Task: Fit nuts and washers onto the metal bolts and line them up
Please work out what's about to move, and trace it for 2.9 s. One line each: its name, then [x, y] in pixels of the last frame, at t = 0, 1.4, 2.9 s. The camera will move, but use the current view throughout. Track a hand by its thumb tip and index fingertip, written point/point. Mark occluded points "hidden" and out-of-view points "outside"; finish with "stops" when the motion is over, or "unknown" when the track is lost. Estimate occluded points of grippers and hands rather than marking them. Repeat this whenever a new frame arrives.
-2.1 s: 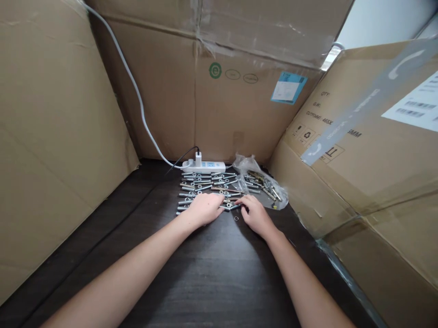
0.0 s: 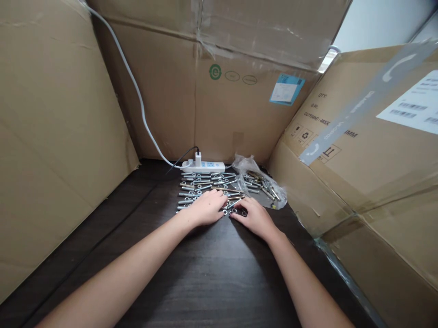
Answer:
left hand: [224, 212]/[224, 208] [194, 225]/[202, 219] [197, 222]/[201, 215]
right hand: [232, 215]/[235, 211] [252, 215]/[249, 215] [220, 211]/[217, 210]

